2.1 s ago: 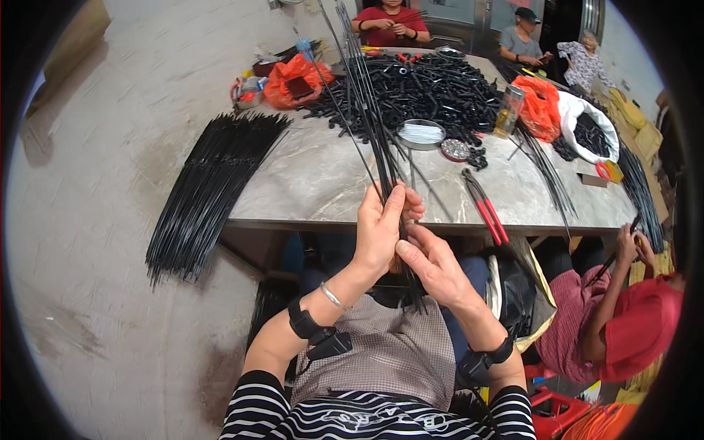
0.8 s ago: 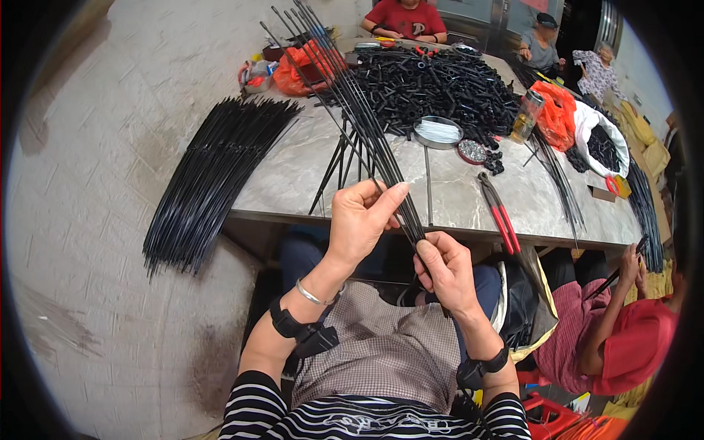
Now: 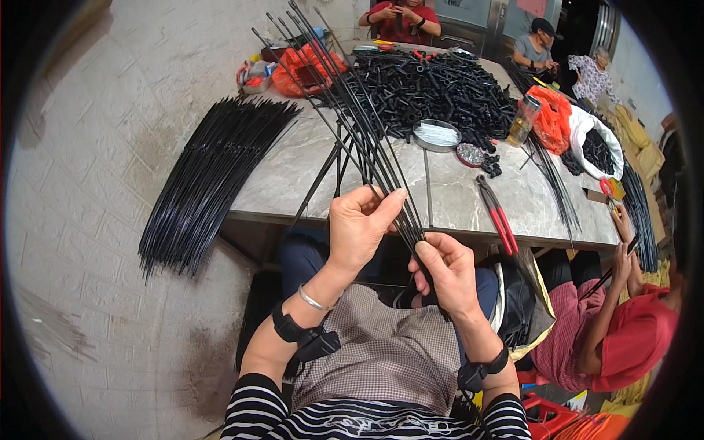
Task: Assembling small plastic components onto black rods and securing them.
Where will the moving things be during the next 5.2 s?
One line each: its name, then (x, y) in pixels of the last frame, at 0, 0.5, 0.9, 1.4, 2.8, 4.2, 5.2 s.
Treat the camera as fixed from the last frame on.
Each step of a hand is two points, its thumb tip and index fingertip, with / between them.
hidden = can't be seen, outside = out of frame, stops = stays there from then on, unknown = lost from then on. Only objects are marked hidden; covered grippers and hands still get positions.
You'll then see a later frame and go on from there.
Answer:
bundle of black umbrella ribs: (376, 159) (382, 173) (383, 181) (387, 186) (394, 195) (429, 191) (391, 220)
left hand: (401, 193)/(398, 206) (399, 197)/(402, 207) (400, 203)/(402, 213) (403, 208)/(404, 219) (420, 220)/(421, 219) (448, 209)/(460, 187) (390, 244)/(414, 220)
right hand: (422, 243)/(413, 242) (431, 234)/(416, 244) (436, 236)/(422, 248) (442, 243)/(427, 252) (487, 236)/(471, 233) (459, 292)/(441, 292) (396, 274)/(389, 275)

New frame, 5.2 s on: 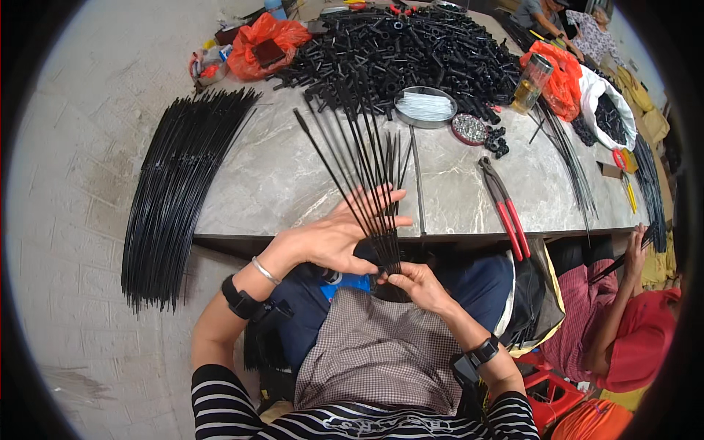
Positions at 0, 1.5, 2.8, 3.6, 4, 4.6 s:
bundle of black umbrella ribs: (377, 220) (363, 236) (377, 241) stops
left hand: (376, 256)/(403, 225) (380, 266)/(389, 254) (389, 260)/(391, 250) stops
right hand: (389, 277)/(381, 278) (408, 270)/(410, 268) (395, 164)/(402, 143) (390, 148)/(401, 131) (379, 151)/(388, 144) (377, 161)/(385, 160)

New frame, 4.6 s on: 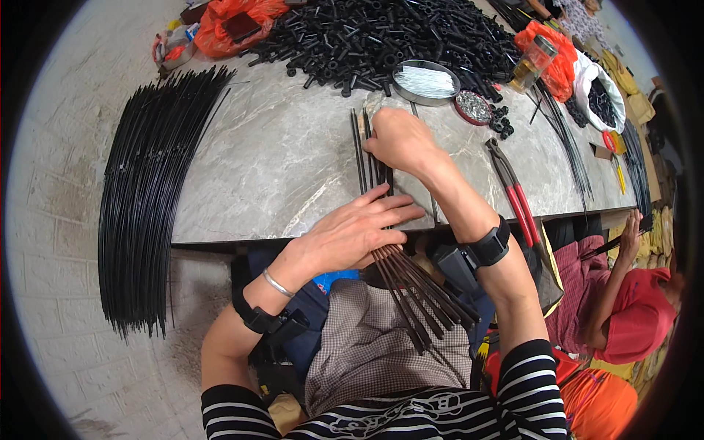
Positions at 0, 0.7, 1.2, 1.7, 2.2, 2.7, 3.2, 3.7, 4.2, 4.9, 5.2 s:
bundle of black umbrella ribs: (381, 231) (372, 229) (369, 228) (374, 223) (374, 219) (379, 214) (374, 218) (375, 228) (360, 240) (363, 242) (368, 245)
thin metal wire: hidden hidden hidden hidden hidden hidden hidden hidden hidden (402, 96) (377, 121)
left hand: (400, 253)/(398, 241) (393, 255)/(399, 243) (387, 253)/(398, 241) (397, 255)/(399, 242) (400, 252)/(402, 241) (397, 254)/(405, 240) (394, 254)/(403, 242) (378, 246)/(420, 242) (362, 256)/(408, 251) (364, 255)/(401, 244) (369, 255)/(405, 246)
right hand: (374, 140)/(383, 139) (380, 134)/(385, 131) (373, 124)/(373, 119) (383, 125)/(383, 141) (384, 131)/(395, 139) (401, 144)/(409, 134) (382, 154)/(380, 143) (392, 174)/(380, 158) (431, 88)/(428, 85) (416, 93)/(412, 90) (398, 117)/(393, 116)

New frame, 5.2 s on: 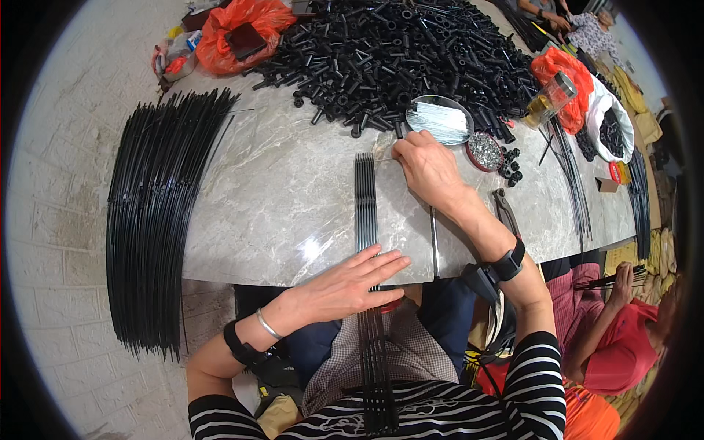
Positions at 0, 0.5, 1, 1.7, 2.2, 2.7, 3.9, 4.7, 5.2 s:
thin metal wire: (385, 158) (383, 158) (381, 159) (373, 158) (366, 158) (362, 158) stops
thin metal wire: hidden hidden hidden hidden hidden hidden hidden (435, 118) (384, 149)
right hand: (408, 158)/(402, 156) (406, 156)/(398, 154) (407, 157)/(398, 155) (394, 155)/(391, 154) (387, 159)/(381, 155) (379, 155)/(377, 153) (432, 127)/(430, 121) (446, 120)/(445, 119) (404, 151)/(403, 151)

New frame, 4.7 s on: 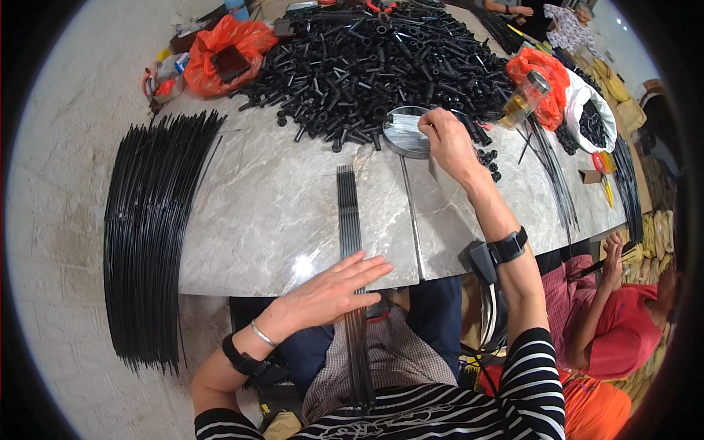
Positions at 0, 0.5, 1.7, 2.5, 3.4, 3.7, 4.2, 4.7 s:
bundle of black umbrella ribs: (353, 286) (357, 288) (359, 290) (357, 291) (357, 291) (356, 289) (351, 268) (355, 276)
thin metal wire: (414, 128) (367, 160) (365, 163) (356, 164) (356, 164) (353, 167) hidden hidden
left hand: (360, 306)/(377, 298) (358, 304)/(375, 298) (361, 304)/(377, 299) (361, 304)/(375, 299) (360, 305)/(372, 300) (362, 304)/(376, 298) (362, 305)/(387, 294) (360, 296)/(385, 278)
right hand: (424, 129)/(423, 128) (386, 161)/(384, 161) (388, 163)/(387, 161) (377, 164)/(377, 161) (381, 165)/(370, 156) (379, 175)/(367, 164) (360, 187)/(351, 176) (377, 349)/(334, 285)

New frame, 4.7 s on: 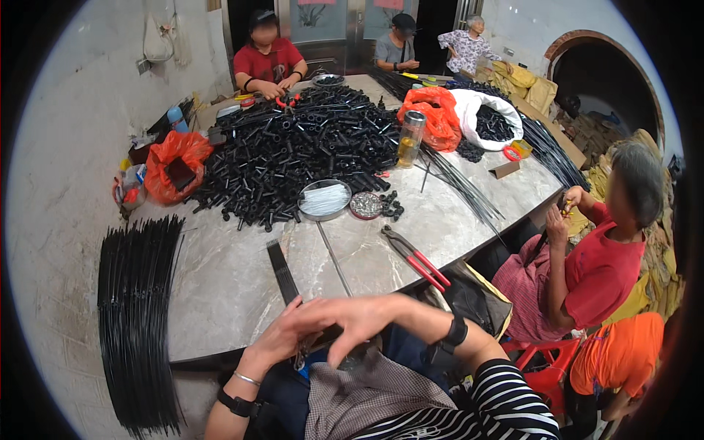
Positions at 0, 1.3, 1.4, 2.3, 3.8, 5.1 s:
left hand: (316, 340)/(330, 319) (324, 339)/(331, 309) (324, 339)/(332, 309) (326, 345)/(331, 307) (323, 356)/(329, 340) (330, 340)/(333, 327)
right hand: (327, 365)/(279, 324) (309, 360)/(289, 351) (309, 360)/(289, 351) (300, 371)/(287, 362) (314, 359)/(289, 342) (342, 244)/(339, 237)

